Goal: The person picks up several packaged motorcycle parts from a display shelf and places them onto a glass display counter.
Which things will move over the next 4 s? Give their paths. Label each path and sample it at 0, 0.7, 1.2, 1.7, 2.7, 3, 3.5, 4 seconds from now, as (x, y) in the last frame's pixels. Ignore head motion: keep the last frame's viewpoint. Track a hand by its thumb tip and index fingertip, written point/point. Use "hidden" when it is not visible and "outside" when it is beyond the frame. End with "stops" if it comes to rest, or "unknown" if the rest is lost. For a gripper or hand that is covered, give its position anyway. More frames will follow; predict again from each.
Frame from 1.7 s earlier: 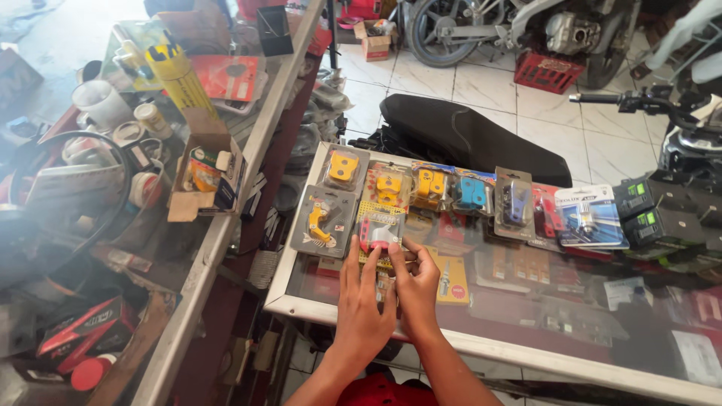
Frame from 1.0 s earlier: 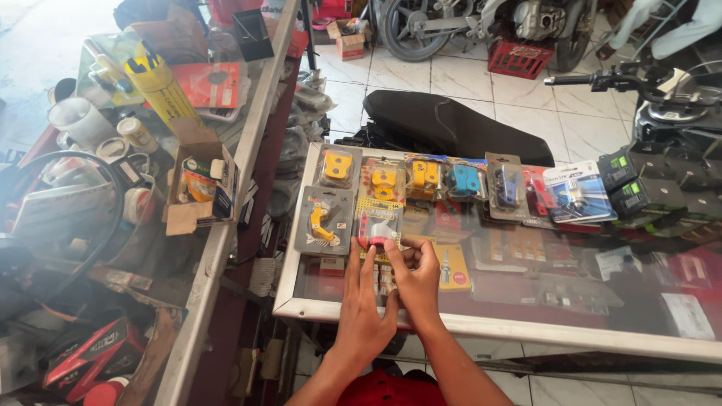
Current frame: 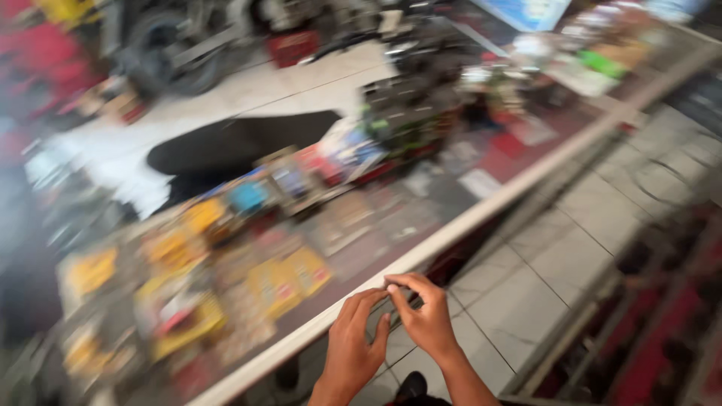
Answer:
left hand: (388, 318)/(385, 294) (581, 365)/(594, 336) (714, 356)/outside outside outside outside outside outside
right hand: (393, 290)/(388, 278) (615, 367)/(621, 357) outside outside outside outside outside outside

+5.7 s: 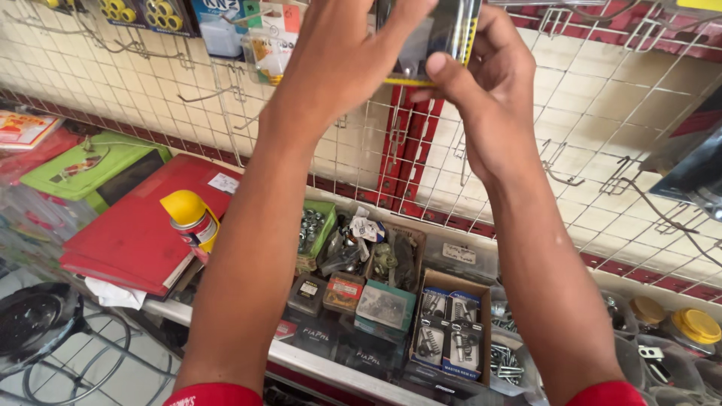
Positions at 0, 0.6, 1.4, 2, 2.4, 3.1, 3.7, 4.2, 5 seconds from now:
yellow blister pack with black part: (426, 34) (380, 237) outside outside hidden hidden hidden hidden hidden
left hand: (423, 3)/outside (388, 267)/(371, 240) outside outside unknown
right hand: (430, 56)/(441, 18) (400, 267)/(396, 239) outside outside unknown

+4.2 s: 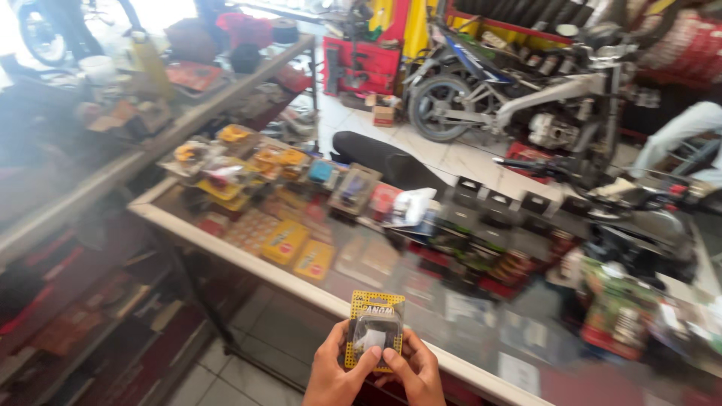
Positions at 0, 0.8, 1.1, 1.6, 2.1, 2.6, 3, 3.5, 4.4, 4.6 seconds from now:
yellow blister pack with black part: (375, 330) (234, 249) (237, 226) (247, 205) (264, 193) (276, 188) (276, 183) (280, 181) (282, 189) (282, 189)
left hand: (375, 347)/(366, 322) (253, 270)/(240, 249) (260, 253)/(248, 236) (267, 259)/(257, 231) (278, 253)/(278, 217) (287, 245)/(293, 213) (289, 247)/(294, 215) (283, 253)/(279, 218) (290, 253)/(286, 221) (288, 254)/(285, 224)
right hand: (390, 350)/(387, 327) (272, 277)/(291, 256) (261, 276)/(295, 227) (270, 246)/(302, 219) (292, 234)/(316, 229) (302, 225)/(326, 225) (305, 221)/(329, 218) (306, 222)/(331, 207) (314, 229)/(328, 221) (313, 230)/(327, 224)

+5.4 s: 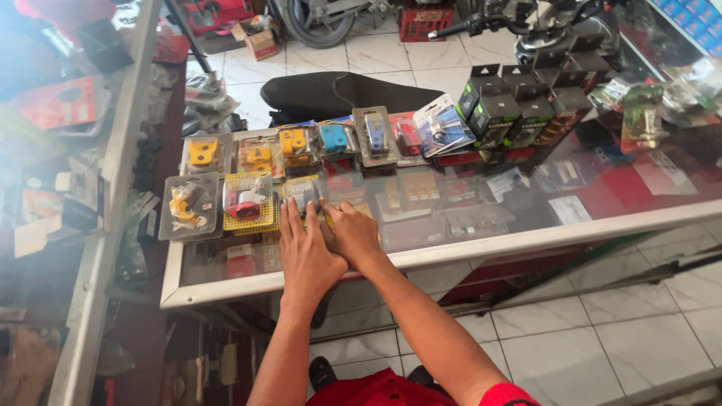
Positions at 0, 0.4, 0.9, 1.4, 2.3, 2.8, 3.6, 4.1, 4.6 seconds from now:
left hand: (328, 250)/(309, 203) (365, 263)/(362, 219) (528, 334)/(555, 300) outside outside outside unknown
right hand: (321, 226)/(321, 201) (373, 242)/(373, 218) (545, 332)/(565, 312) outside outside outside unknown

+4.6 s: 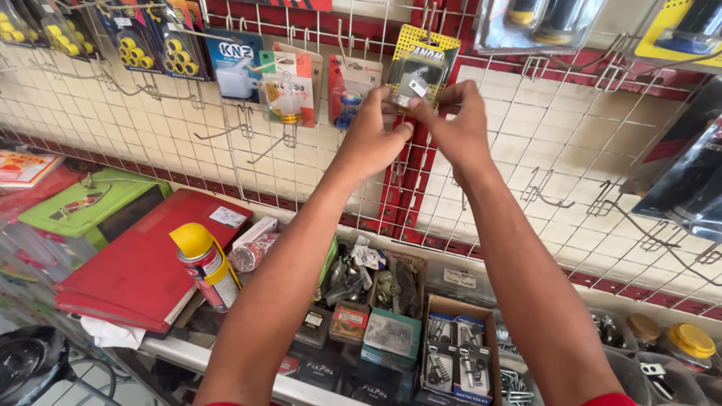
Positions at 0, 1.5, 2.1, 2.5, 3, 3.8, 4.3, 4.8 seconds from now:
yellow blister pack with silver part: (420, 71) (355, 300) outside outside hidden hidden hidden hidden
left hand: (408, 124)/(393, 87) (351, 343)/(337, 309) outside outside unknown
right hand: (414, 104)/(439, 98) (365, 339)/(371, 297) outside outside unknown

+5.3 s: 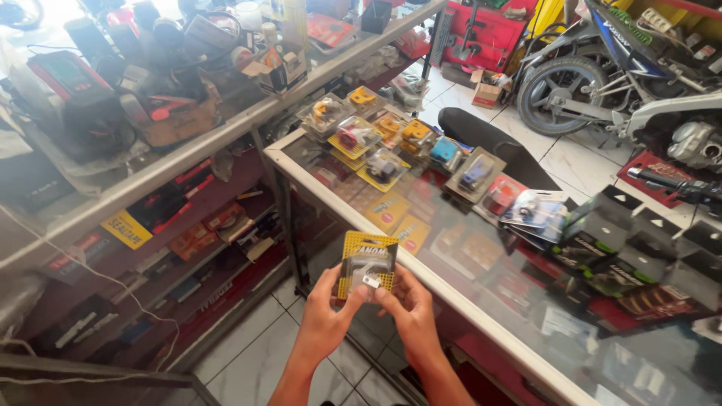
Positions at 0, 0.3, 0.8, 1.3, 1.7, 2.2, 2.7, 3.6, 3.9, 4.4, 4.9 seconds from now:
yellow blister pack with silver part: (368, 267) (370, 223) (390, 184) (392, 174) (396, 182) (402, 192) (412, 203) hidden hidden hidden hidden
left hand: (363, 287)/(355, 262) (358, 231)/(348, 212) (377, 190)/(368, 171) (373, 185)/(372, 168) (374, 196)/(376, 178) (379, 218)/(378, 192) (380, 228)/(381, 209) (444, 371)/(450, 369) outside outside outside
right hand: (380, 291)/(383, 261) (381, 250)/(388, 229) (394, 206)/(411, 193) (396, 193)/(409, 185) (393, 200)/(412, 188) (396, 211)/(416, 199) (406, 228)/(437, 220) outside outside outside unknown

